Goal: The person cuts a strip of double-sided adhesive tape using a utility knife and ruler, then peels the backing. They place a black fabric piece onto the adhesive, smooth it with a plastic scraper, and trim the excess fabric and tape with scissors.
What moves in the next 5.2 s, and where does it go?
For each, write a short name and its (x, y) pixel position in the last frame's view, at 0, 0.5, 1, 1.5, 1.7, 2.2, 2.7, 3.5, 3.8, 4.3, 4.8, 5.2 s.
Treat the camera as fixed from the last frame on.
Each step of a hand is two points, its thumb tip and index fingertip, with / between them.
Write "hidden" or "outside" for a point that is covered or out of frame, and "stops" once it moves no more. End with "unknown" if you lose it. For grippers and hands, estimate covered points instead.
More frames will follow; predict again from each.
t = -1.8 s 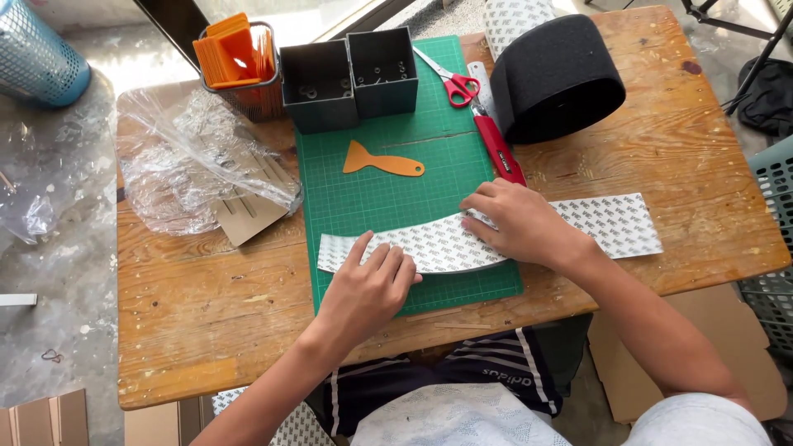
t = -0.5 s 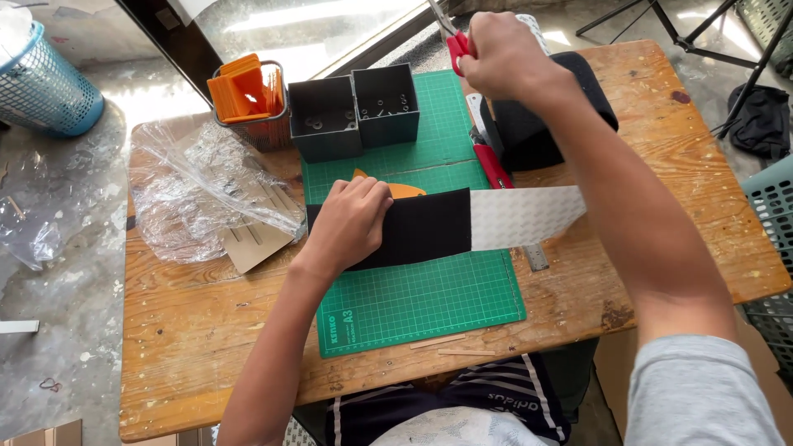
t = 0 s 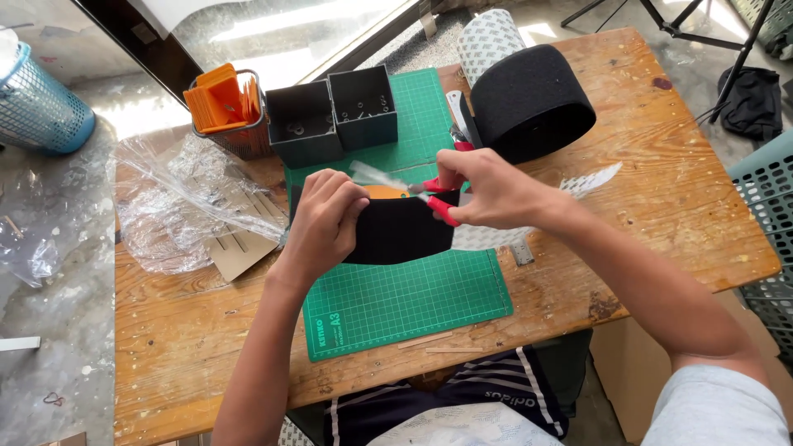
red-handled scissors: (421, 193) (438, 143) (512, 209) (507, 215) (500, 139) (479, 120) (439, 264) (435, 264) (436, 265) (438, 263) stops
black fabric piece: (387, 230) (392, 223) (352, 230) (353, 268) (392, 232) (399, 246) (356, 213) stops
white double-sided tape strip: (514, 228) (507, 229) (463, 191) (456, 184) (404, 154) (386, 150) (321, 134) (311, 133) (313, 133) (316, 136) stops
left hand: (367, 196)/(368, 197) (434, 303)/(471, 282) (406, 231)/(423, 281) (425, 256)/(445, 301) (484, 388)/(475, 385) (407, 230)/(404, 233) (371, 206)/(363, 208) (365, 198)/(360, 200) (367, 199)/(364, 201) (367, 206)/(366, 203) stops
right hand: (438, 219)/(446, 192) (437, 204)/(447, 174) (465, 236)/(505, 204) (442, 238)/(464, 218) (443, 184)/(465, 166) (443, 151)/(451, 149) (426, 301)/(428, 265) (425, 300)/(439, 268) (426, 300)/(440, 269) (429, 298)/(442, 268) stops

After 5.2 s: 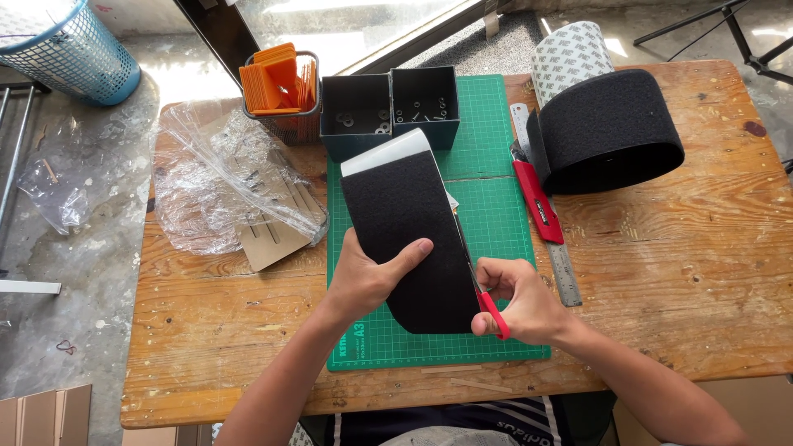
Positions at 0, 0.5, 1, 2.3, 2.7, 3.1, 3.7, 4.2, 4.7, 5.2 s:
red-handled scissors: (480, 290) (482, 287) (482, 287) (484, 281) (485, 279) (489, 276) (488, 273) (491, 270) (492, 267) (497, 267)
black fabric piece: (409, 240) (414, 246) (416, 248) (424, 254) (426, 256) (431, 261) (432, 263) (438, 265) (438, 267) (442, 271)
white double-sided tape strip: (387, 151) (392, 154) (395, 157) (407, 162) (409, 164) (418, 167) (420, 169) (426, 171) (428, 172) (435, 176)
left hand: (431, 237)/(430, 230) (435, 240)/(433, 235) (436, 245)/(435, 234) (444, 253)/(444, 241) (448, 252)/(447, 244) (453, 260)/(452, 251) (452, 265)/(455, 252) (455, 268)/(458, 258) (456, 271)/(457, 264) (463, 276)/(462, 268)
right hand: (470, 330)/(483, 299) (472, 327)/(484, 297) (473, 324)/(484, 295) (472, 319)/(487, 293) (475, 317)/(487, 293) (474, 313)/(487, 292) (476, 310)/(489, 290) (480, 310)/(488, 289) (482, 310)/(491, 289) (485, 305)/(492, 289)

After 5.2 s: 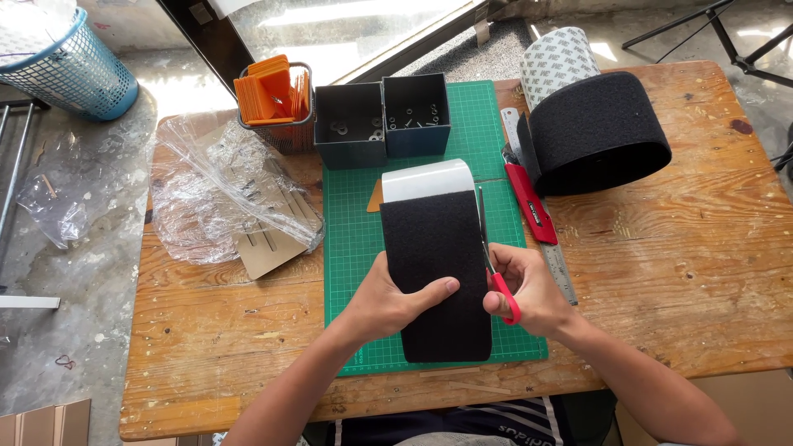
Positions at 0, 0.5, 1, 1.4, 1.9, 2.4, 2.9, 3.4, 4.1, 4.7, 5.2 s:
red-handled scissors: (491, 268) (491, 265) (496, 263) (499, 262) (503, 260) (502, 257) (508, 251) (522, 257) (529, 297) (539, 260) (557, 243)
black fabric piece: (436, 273) (438, 275) (443, 278) (445, 280) (448, 285) (449, 286) (454, 290) (433, 296) (422, 308) (436, 280) (455, 256)
white double-sided tape strip: (426, 180) (429, 180) (436, 183) (440, 185) (446, 186) (449, 185) (457, 187) (458, 192) (478, 215) (489, 189) (507, 168)
left hand: (456, 277)/(456, 269) (458, 277)/(457, 269) (463, 282)/(461, 278) (470, 284)/(466, 283) (471, 288)/(465, 290) (473, 291)/(466, 297) (476, 296)/(467, 303) (453, 306)/(442, 298) (438, 321)/(431, 300) (434, 275)/(393, 215) (503, 329)/(492, 293)
right hand: (479, 306)/(488, 290) (479, 303)/(491, 286) (484, 299)/(492, 284) (489, 297)/(493, 283) (487, 293)/(497, 279) (488, 292)/(499, 280) (492, 284)/(503, 275) (536, 302)/(512, 286) (551, 344)/(529, 319) (573, 301)/(535, 299) (599, 278)/(543, 280)

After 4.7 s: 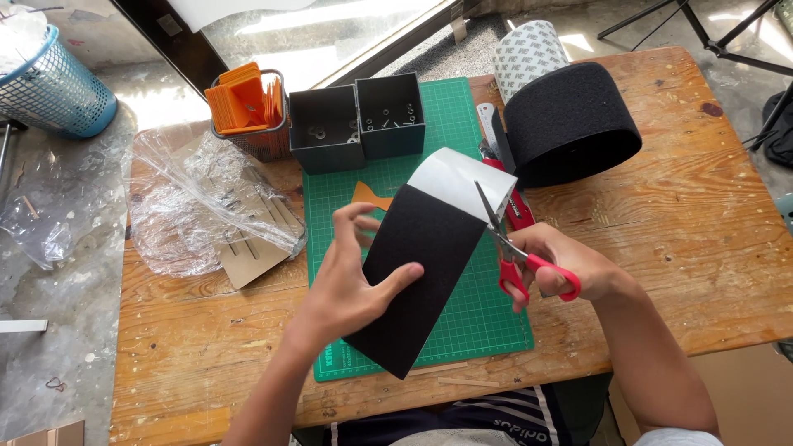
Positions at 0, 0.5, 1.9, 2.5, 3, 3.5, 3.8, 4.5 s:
red-handled scissors: (513, 249) (529, 231) (484, 284) (476, 285) (471, 281) stops
black fabric piece: (415, 275) (430, 251) (363, 239) (372, 243) stops
white double-sided tape strip: (461, 182) (476, 160) (473, 195) (479, 202) stops
left hand: (413, 271)/(369, 213) (484, 320)/(475, 286) (406, 249)/(438, 285) (429, 247)/(446, 293) (436, 249)/(450, 294) (438, 252)/(449, 287) stops
right hand: (544, 287)/(514, 288) (567, 262)/(521, 269) (485, 333)/(483, 301) (470, 333)/(472, 298) (474, 330)/(463, 302) (469, 334)/(466, 305) stops

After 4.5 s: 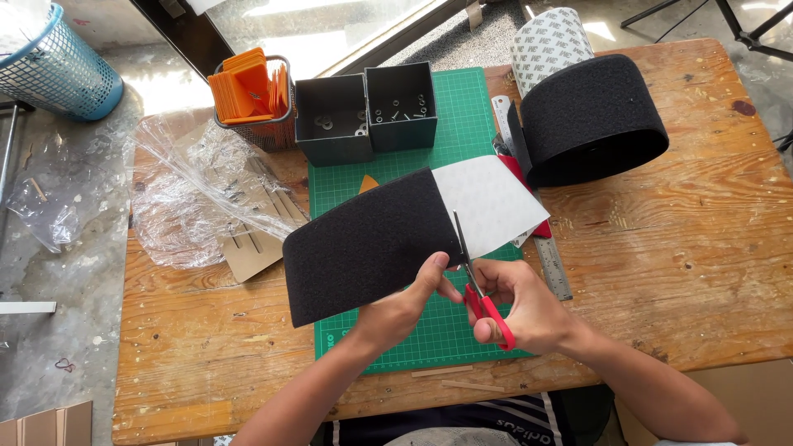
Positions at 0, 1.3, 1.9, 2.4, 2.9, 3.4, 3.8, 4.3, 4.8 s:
red-handled scissors: (477, 287) (478, 286) (479, 283) (479, 280) (481, 277) (483, 275) (488, 275) stops
black fabric piece: (372, 244) (374, 248) (380, 250) (383, 251) (386, 253) (388, 255) (391, 260) stops
white double-sided tape strip: (489, 203) (493, 209) (498, 212) stops
left hand: (445, 253)/(456, 288) (446, 258)/(460, 278) (452, 261)/(464, 290) (454, 270)/(464, 304) (459, 267)/(467, 307) (456, 275)/(463, 314) (462, 274)/(470, 317) (468, 277)/(474, 322) (470, 284)/(467, 333)
right hand: (468, 342)/(474, 310) (468, 337)/(472, 307) (471, 331)/(471, 304) (474, 326)/(474, 302) (476, 322)/(473, 297) (475, 323)/(471, 292) (473, 325)/(474, 291) (474, 320)/(482, 293) (483, 314)/(490, 306)

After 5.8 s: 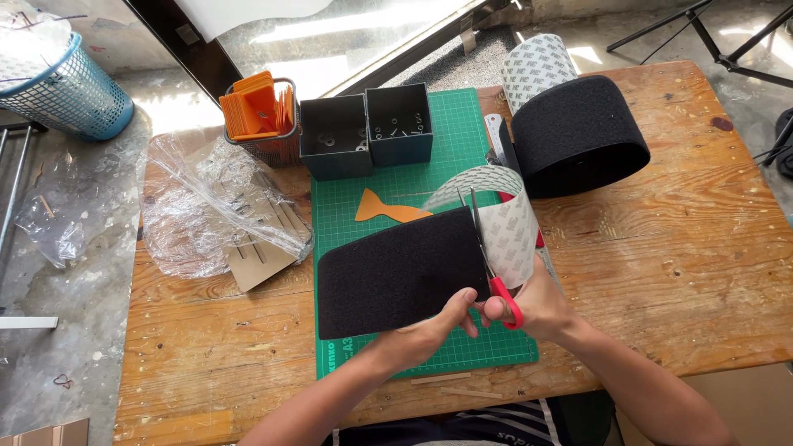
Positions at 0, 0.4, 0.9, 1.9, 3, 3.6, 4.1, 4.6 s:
red-handled scissors: (491, 270) (494, 270) (495, 265) (518, 239) (509, 241) (500, 246) (503, 243) (495, 269)
black fabric piece: (401, 271) (404, 275) (406, 278) (393, 257) (382, 257) (384, 256) (384, 256) (370, 288)
white double-sided tape strip: (506, 225) (507, 228) (525, 229) (547, 227) (540, 233) (546, 235) (559, 231) (546, 240)
left hand: (470, 290)/(466, 342) (474, 294)/(472, 343) (475, 298)/(483, 343) (460, 278)/(470, 313) (449, 269)/(460, 299) (447, 267)/(455, 280) (429, 235)/(447, 276) (445, 255)/(492, 292)
right hand: (490, 310)/(499, 297) (488, 308)/(501, 296) (483, 301)/(496, 300) (474, 274)/(477, 265) (466, 269)/(472, 262) (465, 276)/(472, 264) (468, 283)/(478, 246) (464, 299)/(484, 237)

